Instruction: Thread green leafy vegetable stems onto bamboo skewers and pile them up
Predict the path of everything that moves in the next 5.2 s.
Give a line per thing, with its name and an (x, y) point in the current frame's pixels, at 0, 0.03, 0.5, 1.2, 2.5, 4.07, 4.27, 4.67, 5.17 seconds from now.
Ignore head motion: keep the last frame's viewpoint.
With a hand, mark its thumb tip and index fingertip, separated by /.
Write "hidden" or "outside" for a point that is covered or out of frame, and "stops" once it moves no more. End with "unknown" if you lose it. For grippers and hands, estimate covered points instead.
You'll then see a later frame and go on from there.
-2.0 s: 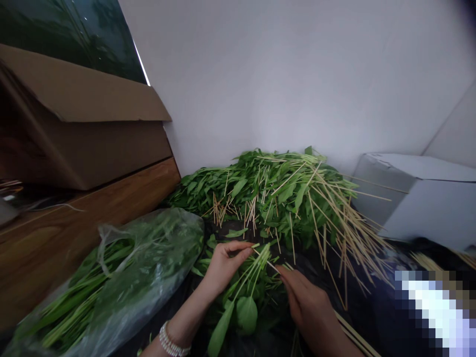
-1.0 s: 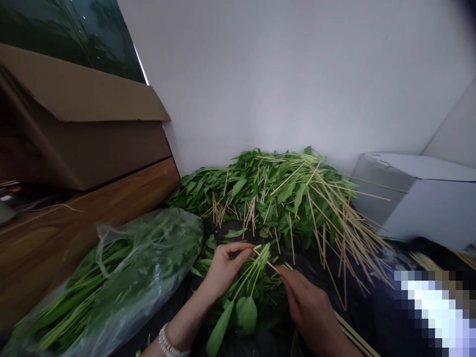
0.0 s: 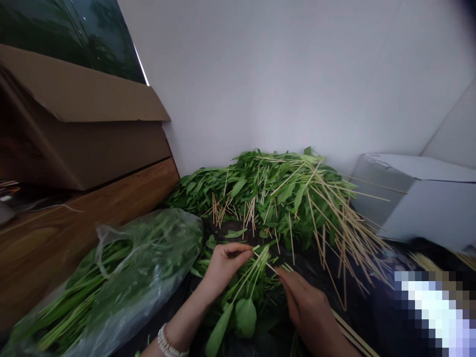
bamboo skewer with leafy greens: (264, 262) (264, 262) (264, 263) (263, 266) (264, 272) hidden (321, 233) (327, 235) (328, 239)
short green stem piece: (254, 249) (254, 249) (253, 251) (251, 253) (247, 258) hidden hidden hidden hidden
left hand: (253, 253)/(254, 251) (254, 253)/(254, 252) (254, 255)/(252, 255) (259, 262)/(259, 259) (262, 273)/(260, 268) (251, 272)/(257, 269) (236, 239)/(239, 232) (241, 246)/(246, 242) (258, 275)/(258, 274)

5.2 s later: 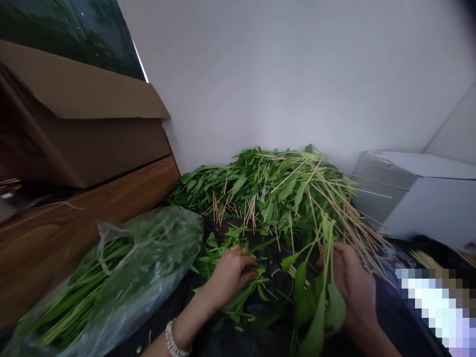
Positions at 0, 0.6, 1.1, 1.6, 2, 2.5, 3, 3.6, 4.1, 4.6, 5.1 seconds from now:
bamboo skewer with leafy greens: (328, 236) (284, 256) (270, 259) (270, 259) (268, 261) (270, 259) (268, 260) stops
short green stem piece: hidden (245, 241) (250, 244) (248, 243) (248, 246) (251, 245) (253, 246) (249, 247) (252, 249) stops
left hand: (258, 272)/(258, 271) (246, 244)/(250, 238) (248, 245)/(254, 241) (246, 243)/(248, 240) (251, 253)/(252, 241) (252, 249)/(252, 242) (255, 251)/(252, 242) (250, 244)/(251, 239) (253, 248)/(254, 244) (252, 247)/(252, 243) (255, 249)/(252, 238)
right hand: (332, 252)/(323, 252) (301, 269)/(290, 266) (292, 278)/(280, 279) (291, 277)/(279, 274) (291, 279)/(277, 275) (292, 277)/(278, 272) (290, 280)/(275, 275) (289, 280)/(275, 273) stops

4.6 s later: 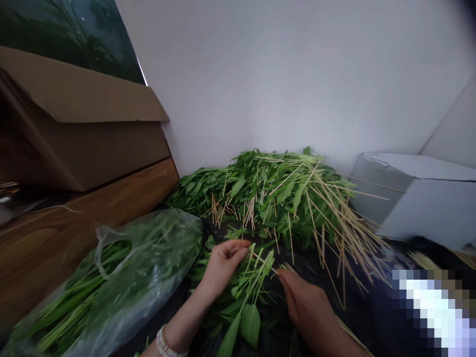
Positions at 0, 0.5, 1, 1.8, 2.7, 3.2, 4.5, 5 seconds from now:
bamboo skewer with leafy greens: (266, 265) (266, 265) (264, 265) (260, 278) (279, 225) (319, 217) (298, 214) (291, 141)
left hand: (251, 250)/(251, 246) (254, 252)/(251, 241) (255, 256)/(255, 258) (256, 285)/(264, 297) (253, 274)/(254, 247) unknown
right hand: (287, 283)/(274, 278) (284, 284)/(272, 278) (283, 283)/(269, 279) (286, 292)/(269, 282) (308, 268)/(300, 263) (320, 260)/(313, 258) (300, 278)/(292, 261) (288, 282)/(277, 266)

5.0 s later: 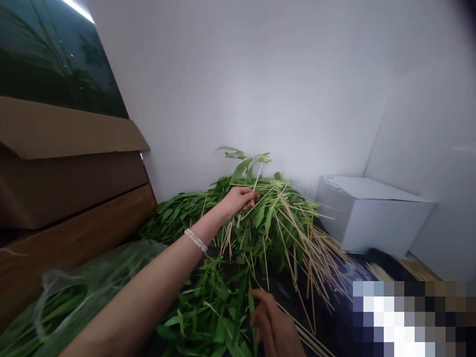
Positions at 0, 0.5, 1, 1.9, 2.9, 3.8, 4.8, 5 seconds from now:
bamboo skewer with leafy greens: (260, 171) (267, 191) (258, 194) (258, 194) hidden hidden hidden hidden
green stem with long narrow leaves: hidden (252, 301) (252, 301) (241, 305) (217, 305) (221, 320) stops
left hand: (257, 194)/(261, 199) (257, 210)/(259, 202) (238, 292)/(239, 299) (235, 288)/(237, 298) (222, 276)/(224, 277) (232, 287)/(236, 283) (234, 288)/(235, 287) (235, 289)/(236, 288)
right hand: (258, 312)/(249, 296) (266, 301)/(258, 289) (267, 294)/(264, 294) (260, 306)/(250, 309) (283, 303)/(282, 310) (264, 306)/(253, 291) stops

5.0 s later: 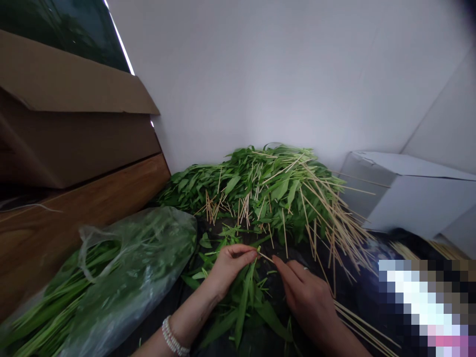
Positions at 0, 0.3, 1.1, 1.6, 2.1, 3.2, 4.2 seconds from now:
thin bamboo skewer: (269, 259) (269, 260) (266, 258) (271, 249) (288, 243) (267, 255) (266, 256)
green stem with long narrow leaves: (248, 280) (250, 280) (248, 276) (266, 278) (295, 278) (268, 282) (267, 282)
left hand: (259, 254)/(258, 253) (262, 256)/(260, 256) (257, 249)/(254, 251) (258, 250)/(259, 255) (242, 273)/(243, 270) (246, 243)/(251, 234) (250, 247)/(249, 244)
right hand: (287, 273)/(273, 258) (287, 277)/(273, 260) (283, 274)/(271, 260) (292, 269)/(278, 255) (300, 264)/(291, 250) (290, 271)/(275, 259) (289, 272)/(274, 260)

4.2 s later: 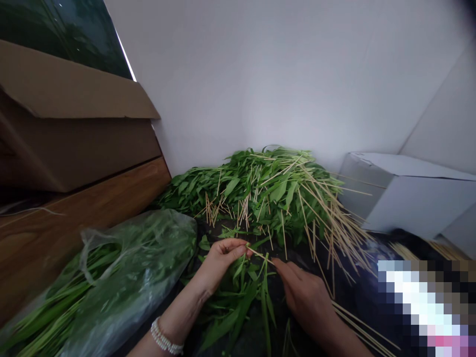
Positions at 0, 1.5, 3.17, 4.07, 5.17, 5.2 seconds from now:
thin bamboo skewer: (264, 258) (263, 259) (306, 243) (267, 258) (264, 261) (264, 261)
green stem with long narrow leaves: (265, 284) (263, 285) (312, 276) (268, 285) stops
green stem with broad leaf: (242, 262) (242, 261) (280, 258) (243, 275) stops
left hand: (248, 248)/(248, 245) (248, 249)/(247, 245) (260, 283)/(256, 283) (249, 251)/(248, 247) stops
right hand: (287, 273)/(272, 262) (285, 276)/(271, 263) (309, 255)/(300, 247) (290, 275)/(274, 264) (288, 278)/(270, 267) (287, 278)/(270, 267)

